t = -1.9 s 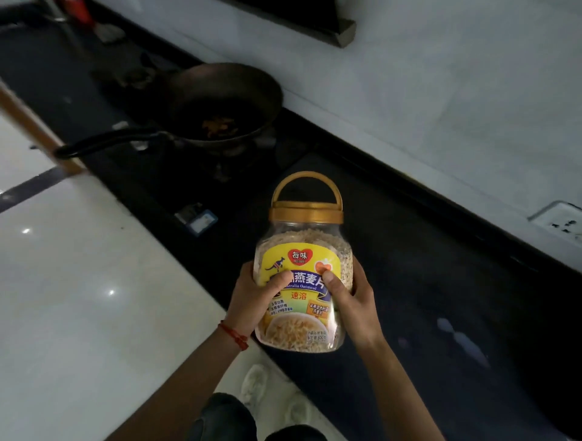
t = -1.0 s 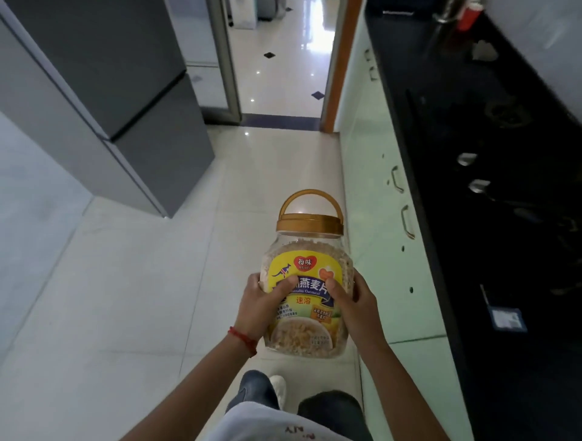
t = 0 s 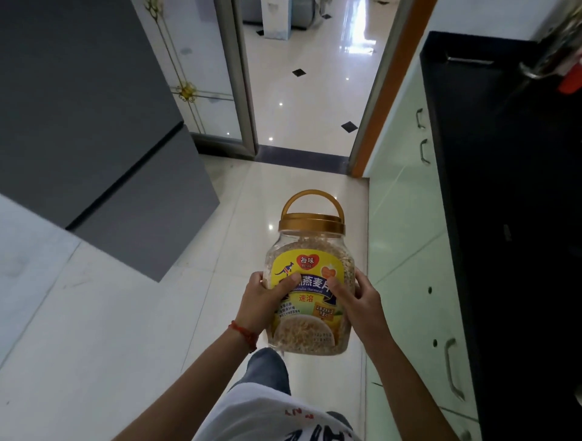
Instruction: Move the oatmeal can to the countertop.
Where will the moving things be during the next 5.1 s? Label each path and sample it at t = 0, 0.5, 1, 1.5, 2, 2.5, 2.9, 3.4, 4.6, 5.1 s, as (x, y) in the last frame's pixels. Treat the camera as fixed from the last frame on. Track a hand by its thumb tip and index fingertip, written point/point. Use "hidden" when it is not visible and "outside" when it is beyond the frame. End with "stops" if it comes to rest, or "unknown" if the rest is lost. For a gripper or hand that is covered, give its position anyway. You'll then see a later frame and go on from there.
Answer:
oatmeal jar with gold lid and yellow label: (309, 284) (317, 206) (343, 142) (368, 112) (403, 113) (454, 124) (495, 122) (518, 129) (552, 120) (552, 120)
left hand: (302, 275)/(282, 274) (315, 151)/(298, 165) (348, 83)/(334, 92) (378, 45)/(365, 53) (423, 34)/(410, 45) (483, 41)/(469, 52) (519, 34)/(521, 43) (532, 44)/(549, 49) (510, 87)/(508, 95) (406, 139)/(406, 139)
right hand: (330, 285)/(334, 265) (336, 143)/(341, 160) (372, 60)/(373, 84) (401, 19)/(398, 51) (433, 34)/(440, 45) (492, 45)/(501, 56) (527, 39)/(554, 48) (528, 62)/(574, 62) (496, 104)/(503, 117) (339, 157)/(338, 167)

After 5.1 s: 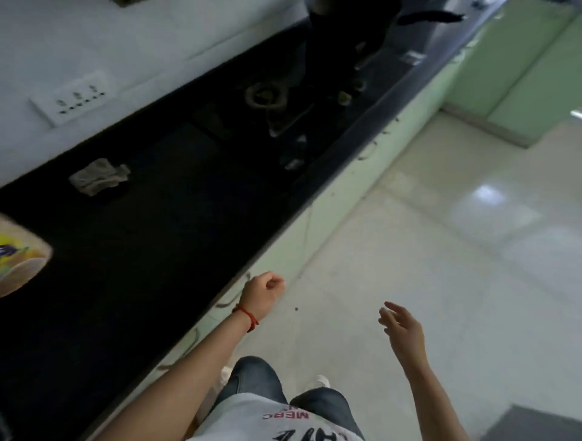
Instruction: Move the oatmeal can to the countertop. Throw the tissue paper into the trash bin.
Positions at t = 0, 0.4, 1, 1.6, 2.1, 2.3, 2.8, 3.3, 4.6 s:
crumpled white tissue: hidden hidden (470, 3) (470, 3) (470, 3) (470, 3) (470, 3) (470, 3) (541, 26)
left hand: (284, 284)/(286, 284) (327, 295)/(330, 301) (402, 211)/(408, 212) (466, 155)/(472, 154) (464, 121)/(469, 119) (491, 94)/(496, 91) (501, 60)/(507, 58) (497, 12)/(495, 16) (518, 7)/(512, 10)
right hand: (379, 311)/(379, 306) (456, 359)/(452, 356) (516, 274)/(511, 276) (574, 207)/(566, 212) (577, 142)/(572, 144) (580, 124)/(576, 125) (566, 82)/(561, 85) (521, 11)/(514, 15) (543, 25)/(544, 22)

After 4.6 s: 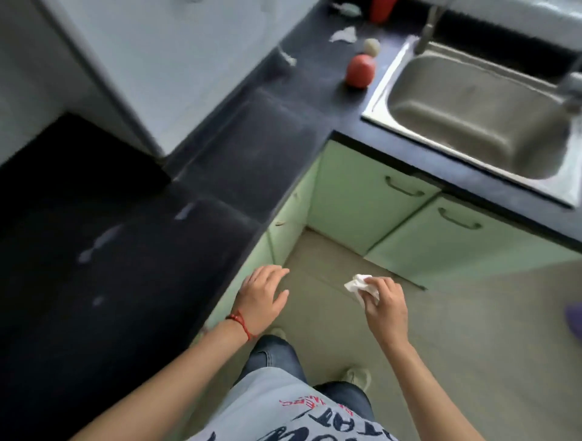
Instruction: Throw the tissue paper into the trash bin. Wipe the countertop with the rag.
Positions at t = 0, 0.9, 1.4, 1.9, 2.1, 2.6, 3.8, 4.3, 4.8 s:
crumpled white tissue: (362, 287) outside outside outside outside outside hidden hidden hidden
left hand: (284, 291)/(285, 275) (501, 340)/(504, 347) outside outside outside outside outside outside outside
right hand: (362, 294)/(365, 286) outside outside outside outside outside outside outside outside

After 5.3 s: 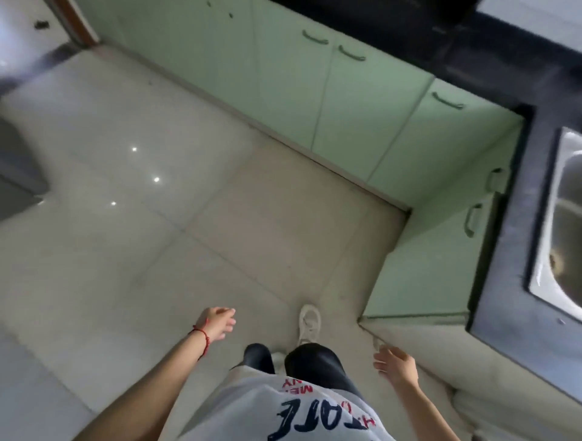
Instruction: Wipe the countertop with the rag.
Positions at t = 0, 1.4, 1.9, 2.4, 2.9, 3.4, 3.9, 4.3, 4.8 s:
left hand: (234, 310)/(235, 315) (83, 93)/(88, 98) (51, 60)/(55, 62) outside/(2, 12) outside outside outside outside outside
right hand: (381, 353)/(377, 350) (201, 91)/(202, 94) (128, 14)/(130, 17) outside outside outside outside outside outside

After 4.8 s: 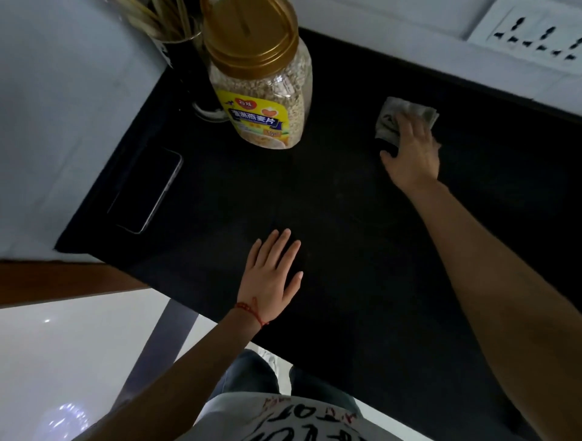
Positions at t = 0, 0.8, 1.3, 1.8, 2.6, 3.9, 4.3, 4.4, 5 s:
gray cloth rag: (406, 122) (384, 227) outside outside outside outside outside outside outside
left hand: (298, 270)/(294, 243) (298, 273)/(294, 246) (342, 355)/(352, 324) outside outside outside outside outside outside
right hand: (386, 150)/(401, 113) (386, 243)/(399, 223) outside outside outside outside outside outside outside

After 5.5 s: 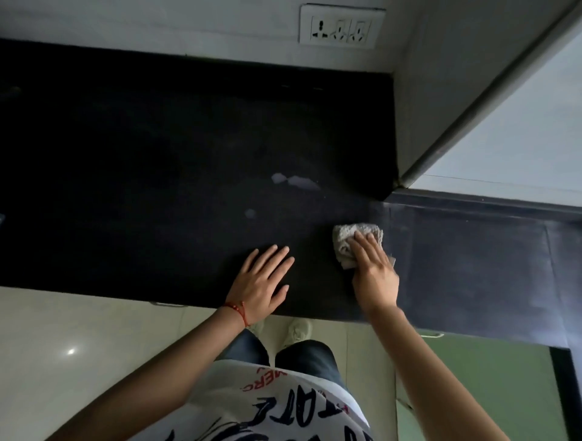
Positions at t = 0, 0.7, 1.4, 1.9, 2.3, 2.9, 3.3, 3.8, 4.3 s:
gray cloth rag: (357, 244) (309, 203) (282, 173) (272, 172) (252, 187) (240, 207) (255, 191) (266, 219) (166, 288)
left hand: (285, 284)/(288, 259) (215, 264)/(210, 243) (216, 266)/(211, 243) (216, 265)/(211, 242) (216, 266)/(212, 243) (216, 267)/(211, 243) (217, 268)/(212, 243) (215, 267)/(211, 244) (131, 365)/(114, 357)
right hand: (363, 263)/(349, 241) (315, 224)/(302, 199) (288, 188)/(274, 166) (279, 190)/(265, 167) (257, 204)/(244, 183) (249, 223)/(233, 208) (263, 208)/(249, 193) (276, 237)/(260, 226) (174, 290)/(169, 279)

